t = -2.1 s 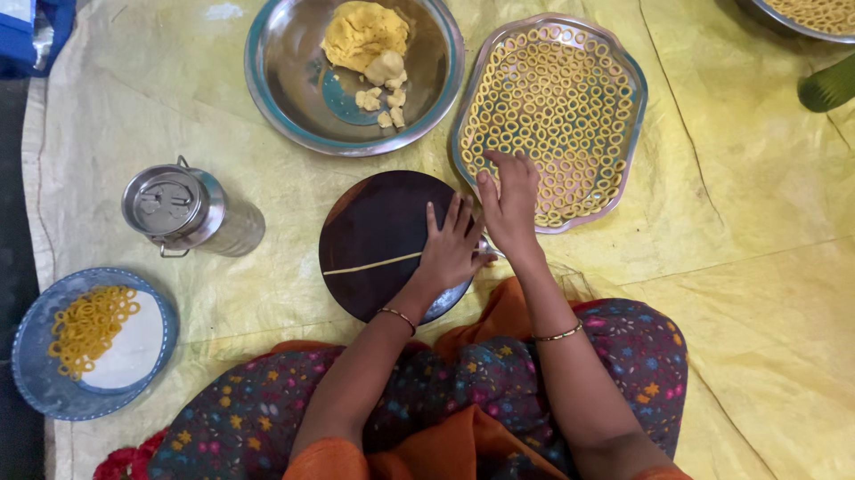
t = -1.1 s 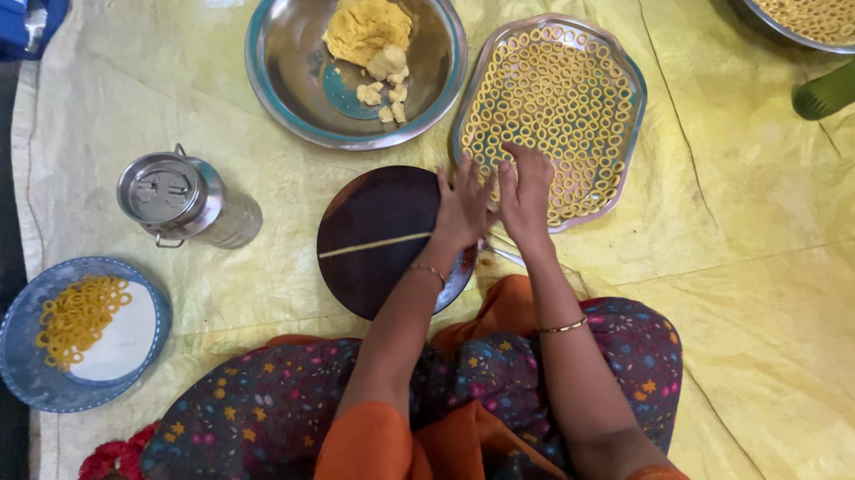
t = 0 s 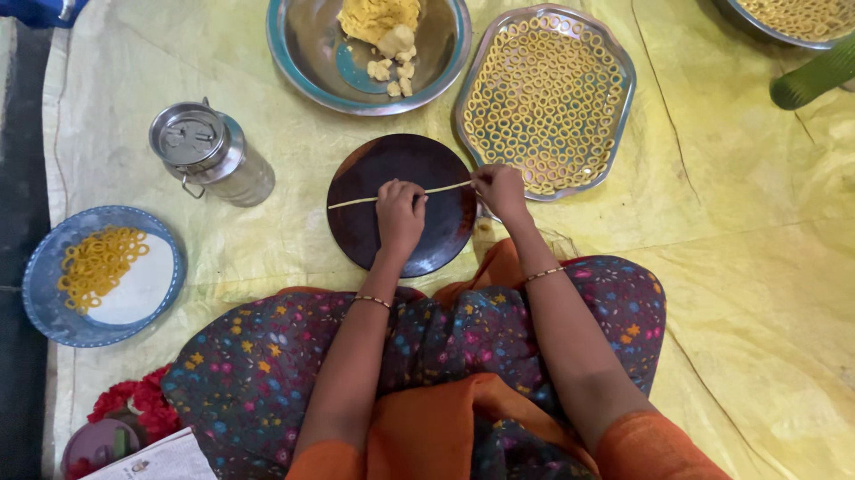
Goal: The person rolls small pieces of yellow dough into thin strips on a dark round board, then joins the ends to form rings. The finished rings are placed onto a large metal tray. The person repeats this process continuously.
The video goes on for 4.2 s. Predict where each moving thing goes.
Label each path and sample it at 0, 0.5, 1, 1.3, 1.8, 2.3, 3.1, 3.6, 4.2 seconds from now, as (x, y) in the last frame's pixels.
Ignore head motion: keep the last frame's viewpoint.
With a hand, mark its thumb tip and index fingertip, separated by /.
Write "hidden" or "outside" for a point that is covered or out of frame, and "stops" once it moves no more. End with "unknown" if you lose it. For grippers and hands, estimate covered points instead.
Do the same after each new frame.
thin yellow dough strip: (401, 195) (404, 200) (386, 214) (383, 215) (415, 191) (421, 188) (397, 213) (385, 214) (384, 215)
left hand: (424, 198)/(421, 194) (440, 192)/(441, 192) (430, 175)/(437, 188) (437, 176)/(444, 193) (423, 178)/(433, 190) (431, 188)/(431, 187) (437, 186)/(438, 182) (432, 188)/(438, 187) (437, 195)/(439, 199)
right hand: (474, 184)/(476, 177) (470, 178)/(469, 170) (466, 185)/(463, 177) (460, 201)/(453, 172) (461, 181)/(455, 171) (464, 177)/(463, 171) (443, 184)/(444, 187) (453, 173)/(462, 189) (443, 199)/(440, 193)

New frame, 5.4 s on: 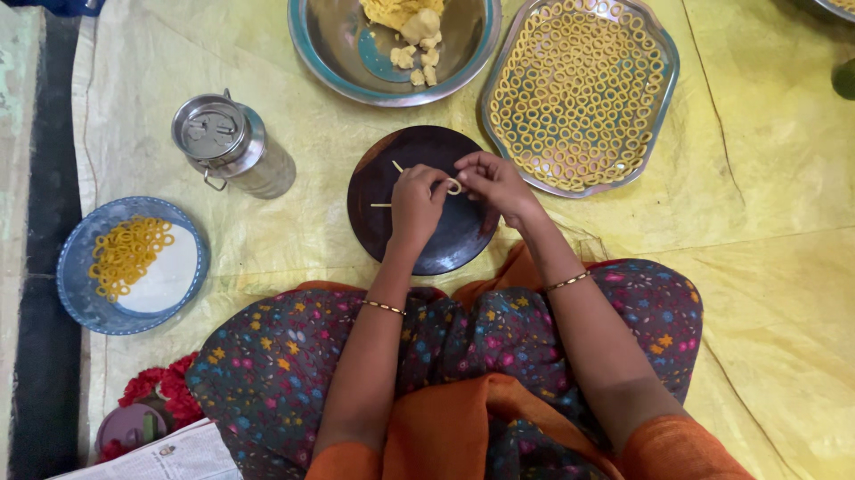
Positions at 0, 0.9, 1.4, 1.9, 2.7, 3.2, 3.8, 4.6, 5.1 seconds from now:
small yellow dough ring: (454, 187) (443, 196) (440, 190) (440, 195) (441, 202) (434, 203) (439, 200) (440, 197) (492, 167)
left hand: (449, 183)/(444, 181) (436, 192)/(440, 197) (434, 192)/(443, 183) (430, 192)/(442, 184) (433, 201)/(442, 190) (420, 195)/(437, 198) (427, 200)/(436, 199) (441, 208)/(438, 196) (428, 204)/(426, 194)
right hand: (463, 176)/(459, 168) (455, 181)/(451, 169) (463, 169)/(459, 162) (460, 172)/(456, 165) (455, 182)/(451, 175) (451, 188)/(449, 180) (448, 190)/(447, 184) (445, 192)/(444, 197) (498, 164)/(500, 163)

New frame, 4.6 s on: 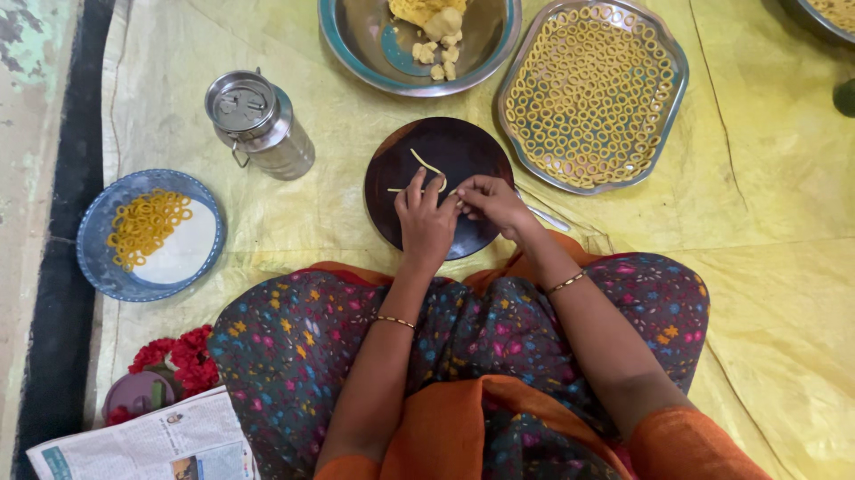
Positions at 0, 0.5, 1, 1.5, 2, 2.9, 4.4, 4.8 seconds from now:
thin yellow dough strip: (444, 181) (444, 181) (444, 181) (444, 181) (444, 186) (439, 183) (430, 192) (444, 173)
small yellow dough ring: (456, 196) (508, 170) (554, 167) (557, 173) (551, 168) hidden hidden hidden
left hand: (458, 205)/(456, 193) (445, 201)/(444, 191) (448, 205)/(447, 194) (446, 201)/(447, 191) (412, 191)/(413, 183) (405, 181)/(404, 172) (429, 156)/(421, 150) (497, 177)/(495, 166)
right hand: (461, 191)/(459, 196) (514, 167)/(516, 166) (557, 168)/(560, 166) (551, 182)/(555, 173) (545, 171)/(555, 161) (495, 175)/(499, 164) (499, 167)/(505, 155) (508, 163)/(513, 152)

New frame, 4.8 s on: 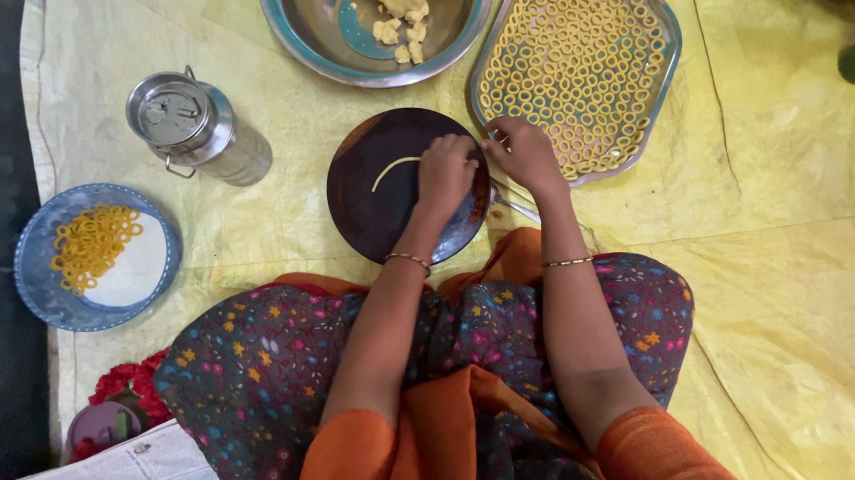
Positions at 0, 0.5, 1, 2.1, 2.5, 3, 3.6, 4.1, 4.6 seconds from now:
thin yellow dough strip: (415, 159) (421, 158) (421, 158) (407, 182) (408, 187) (423, 199) (420, 206) (408, 195) (411, 208)
left hand: (473, 160)/(470, 149) (386, 174)/(378, 168) (383, 179)/(376, 171) (462, 211)/(425, 164) (487, 138)/(462, 92) (500, 195)/(489, 157) (495, 210)/(484, 161) (457, 156)/(434, 113) (469, 198)/(452, 149)
right hand: (484, 146)/(489, 132) (479, 147)/(487, 131) (478, 150)/(486, 133) (478, 152)/(485, 131) (484, 137)/(492, 117) (482, 134)/(486, 113) (481, 141)/(484, 121) stops

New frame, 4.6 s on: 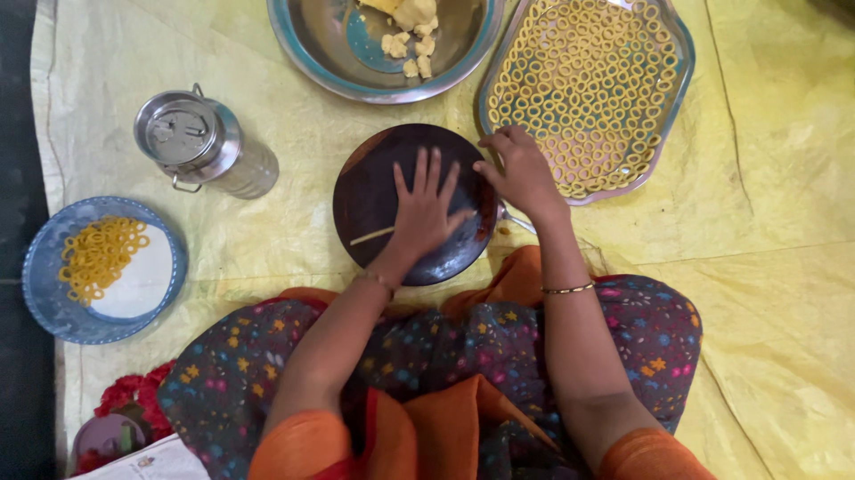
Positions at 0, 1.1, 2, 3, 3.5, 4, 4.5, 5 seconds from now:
thin yellow dough strip: (412, 223) (401, 204) (405, 208) (395, 221) (382, 226) (385, 206) (376, 225) (374, 228)
left hand: (470, 214)/(454, 164) (416, 176)/(393, 132) (420, 198)/(402, 151) (386, 220)/(385, 213) (411, 212)/(412, 207) (399, 197)/(410, 200) (414, 208)/(415, 204) (410, 208)/(413, 204)
right hand: (478, 167)/(484, 144) (473, 168)/(480, 146) (472, 169)/(479, 152) (465, 199)/(461, 192) (441, 201)/(437, 194) (434, 202)/(429, 193) (420, 206)/(417, 192) (419, 199)/(427, 184)

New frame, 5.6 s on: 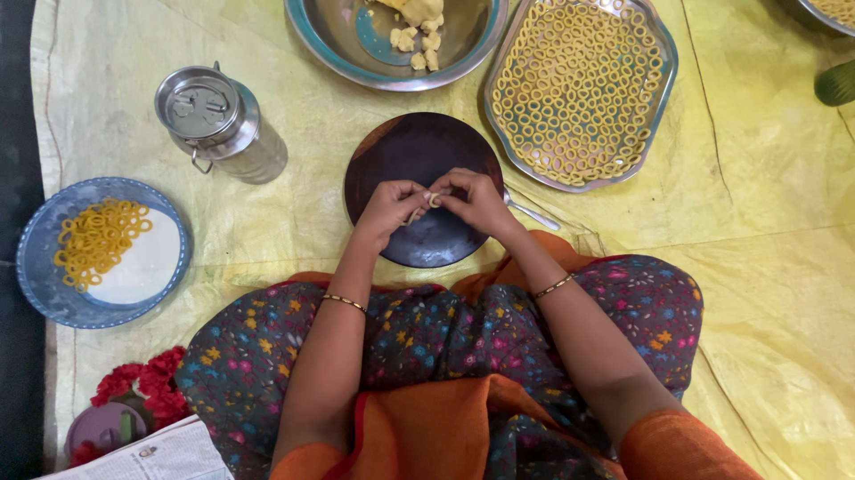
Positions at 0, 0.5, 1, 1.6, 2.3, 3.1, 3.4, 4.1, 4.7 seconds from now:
small yellow dough ring: (434, 200) (444, 189) (445, 194) (444, 195) (433, 189) (426, 189) (423, 195) (415, 204) (421, 200)
left hand: (428, 196)/(430, 201) (436, 200)/(429, 192) (438, 194)/(436, 182) (436, 194)/(440, 198) (426, 189)/(430, 191) (418, 185)/(424, 188) (420, 193)/(428, 195) (408, 194)/(417, 192) (415, 189)/(428, 185)
right hand: (437, 200)/(434, 192) (445, 189)/(444, 179) (446, 188)/(443, 171) (447, 190)/(442, 174) (451, 176)/(445, 163) (448, 180)/(443, 165) (446, 182)/(441, 170) (444, 188)/(437, 180) (442, 188)/(436, 181)

